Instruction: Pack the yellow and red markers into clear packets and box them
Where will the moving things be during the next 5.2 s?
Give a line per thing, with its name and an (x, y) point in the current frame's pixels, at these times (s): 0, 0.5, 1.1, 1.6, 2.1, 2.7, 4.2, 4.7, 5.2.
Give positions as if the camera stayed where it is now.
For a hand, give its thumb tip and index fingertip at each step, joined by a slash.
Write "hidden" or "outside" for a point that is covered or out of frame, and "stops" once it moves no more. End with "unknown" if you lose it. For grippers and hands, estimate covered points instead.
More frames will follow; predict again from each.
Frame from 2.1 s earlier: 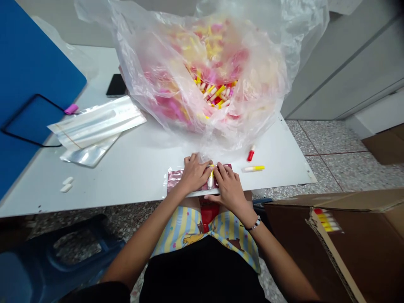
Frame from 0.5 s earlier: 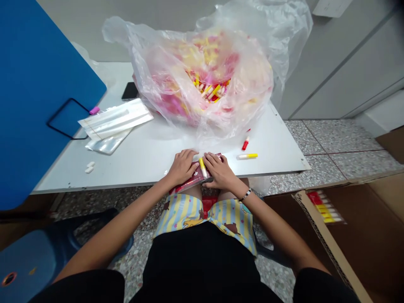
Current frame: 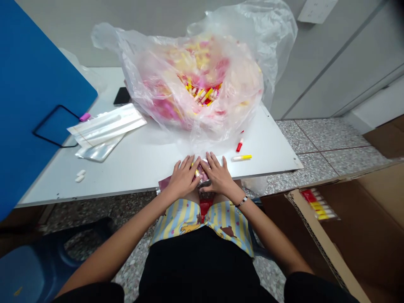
clear packet with maroon card: (188, 179) (188, 171) (190, 170) (191, 168) (190, 170) (190, 171) (192, 186) (210, 187) (212, 190)
yellow-capped white marker: (197, 173) hidden hidden (198, 173) (198, 173) (198, 172) (201, 174) (213, 174) (214, 175)
yellow-capped white marker: (242, 157) (237, 160) (236, 158) (231, 157) (226, 154) (215, 157) (212, 163) (217, 155) (215, 158)
left hand: (200, 174)/(200, 158) (207, 181)/(205, 155) (213, 170)/(216, 155) (211, 157)/(219, 152) unknown
right hand: (202, 189)/(201, 160) (242, 162)/(238, 157) (235, 155)/(236, 157) (230, 151)/(237, 149) (226, 150)/(230, 148) (211, 159)/(212, 150) (213, 157)/(211, 159) (218, 153)/(217, 155) (216, 153)/(215, 155)

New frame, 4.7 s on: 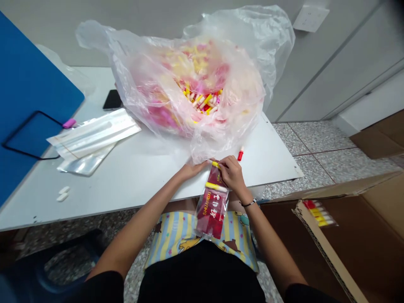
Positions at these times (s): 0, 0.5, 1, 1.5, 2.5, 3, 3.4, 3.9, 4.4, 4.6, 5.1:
clear packet with maroon card: (213, 202) (215, 205) (220, 206) (215, 211) (208, 214) (207, 213) (201, 208) (206, 205) stops
yellow-capped white marker: (216, 187) (216, 188) (218, 191) (217, 192) (215, 195) (213, 193) (210, 190) stops
yellow-capped white marker: (219, 167) (217, 169) (216, 170) (219, 170) (219, 185) (217, 187) (215, 187) stops
red-capped white marker: (241, 154) (241, 154) (241, 154) (241, 154) (241, 154) (241, 154) (241, 154) (240, 152) (234, 158) (227, 161) (230, 158)
left hand: (211, 162)/(215, 160) (213, 164)/(215, 166) (212, 164)/(211, 168) (214, 166)/(215, 168) (213, 167)/(215, 169) (214, 167)/(215, 169) (215, 165)/(216, 167) (218, 165)/(220, 167) (214, 166)/(216, 166) (214, 166)/(216, 168) (216, 167)/(217, 170)
right hand: (221, 165)/(219, 167) (218, 164)/(217, 166) (218, 167)/(218, 169) (216, 169)/(215, 168) (218, 179)/(217, 168) (220, 180)/(214, 163) (219, 179)/(212, 161) (240, 154)/(243, 144) (234, 155)/(239, 149) (226, 157)/(227, 152) (234, 153)/(237, 149)

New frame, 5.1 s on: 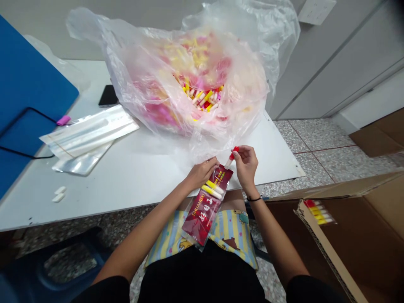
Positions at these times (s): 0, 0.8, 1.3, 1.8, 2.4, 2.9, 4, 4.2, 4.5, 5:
clear packet with maroon card: (206, 205) (204, 209) (202, 211) (204, 214) (202, 213) (201, 213) (230, 212) (228, 204) (226, 202) (230, 197)
yellow-capped white marker: (211, 191) (212, 194) (209, 194) (211, 195) (210, 193) (210, 194) (227, 202) (226, 199) stops
yellow-capped white marker: (215, 187) (215, 189) (213, 189) (215, 190) (214, 188) (214, 189) (226, 196) (226, 194) stops
red-capped white marker: (232, 157) (222, 172) (221, 173) (221, 175) (219, 176) (219, 179) (227, 183) stops
left hand: (217, 166)/(218, 169) (215, 166)/(216, 169) (215, 168)/(215, 170) (213, 169)/(214, 169) (212, 168)/(213, 168) (213, 168)/(213, 169) (223, 179)/(221, 180) (223, 179)/(222, 182) (226, 180)/(225, 180) (223, 176)/(214, 184)
right hand: (236, 152)/(239, 148) (218, 173)/(216, 166) (220, 171)/(217, 171) (219, 171)/(220, 169) (223, 179)/(220, 167) (222, 180)/(220, 168) (234, 180)/(229, 179) (235, 180)/(235, 172) (232, 180)/(226, 177) (232, 179)/(228, 177)

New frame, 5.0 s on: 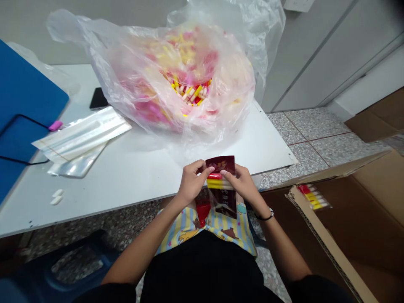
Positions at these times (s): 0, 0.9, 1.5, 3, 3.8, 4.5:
clear packet with maroon card: (222, 188) (220, 184) (199, 164) stops
red-capped white marker: hidden hidden hidden (244, 149) (241, 143) (225, 153)
left hand: (213, 168)/(206, 176) (215, 166)/(212, 176) (220, 156)/(212, 146) (222, 166)/(216, 146) stops
right hand: (222, 170)/(220, 169) (226, 156)/(218, 162) (230, 138)/(231, 138) (237, 147)/(240, 144) (236, 146)/(241, 134) (225, 144)/(222, 144)

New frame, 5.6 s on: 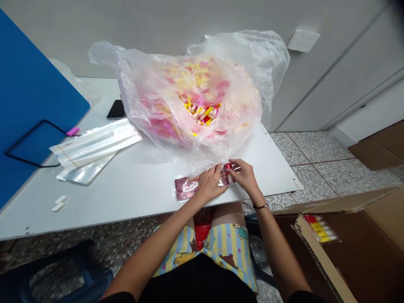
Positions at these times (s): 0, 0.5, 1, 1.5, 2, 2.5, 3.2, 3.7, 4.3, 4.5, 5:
clear packet with maroon card: (205, 183) (204, 183) (205, 182) (204, 183) (205, 183) (205, 183) (204, 184) (202, 191) (201, 191) (202, 191) (213, 205)
red-capped white marker: (229, 173) (230, 172) (233, 173) (231, 171) (229, 173) (230, 172) (229, 172) (224, 179) stops
left hand: (227, 186)/(222, 164) (227, 185)/(222, 164) (227, 185)/(222, 164) (227, 185)/(222, 164) (227, 185)/(223, 164) (227, 185)/(222, 164) (228, 185)/(222, 164) (227, 189)/(221, 167) (227, 187)/(222, 167) (227, 189)/(222, 169) (222, 171)/(221, 176)
right hand: (229, 169)/(228, 161) (229, 166)/(232, 171) (232, 164)/(232, 164) (227, 170)/(230, 168) (227, 163)/(229, 167) (229, 163)/(227, 165) (228, 162)/(229, 167) (224, 170)/(223, 172) stops

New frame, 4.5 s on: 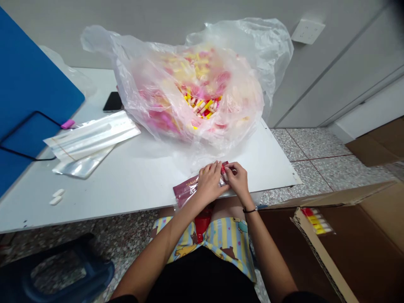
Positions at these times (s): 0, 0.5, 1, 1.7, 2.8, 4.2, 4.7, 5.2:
clear packet with maroon card: (201, 185) (213, 199) (224, 197) (223, 191) (217, 185) (227, 191) (223, 189) (219, 189)
yellow-capped white marker: hidden (216, 192) (223, 194) (221, 195) (217, 187) (225, 197) (219, 193) (217, 193)
yellow-capped white marker: hidden (217, 186) (224, 189) (223, 190) (220, 183) (226, 192) (222, 188) (220, 188)
red-capped white marker: hidden (219, 181) (225, 183) (224, 185) (222, 178) (227, 187) (224, 183) (222, 182)
red-capped white marker: (224, 173) (223, 173) (226, 177) (225, 180) (224, 173) (227, 182) (226, 178) (225, 177)
left hand: (226, 183)/(222, 163) (222, 165)/(221, 170) (223, 168)/(221, 176) (222, 171)/(215, 181) (221, 165)/(218, 172) (224, 171)/(215, 182) (223, 169)/(219, 180) (220, 166)/(221, 167)
right hand: (226, 168)/(224, 169) (227, 169)/(224, 167) (233, 171)/(229, 176) (232, 173)/(231, 183) (229, 168)/(225, 177) (235, 171)/(238, 185) (230, 172)/(232, 184) (227, 171)/(222, 175)

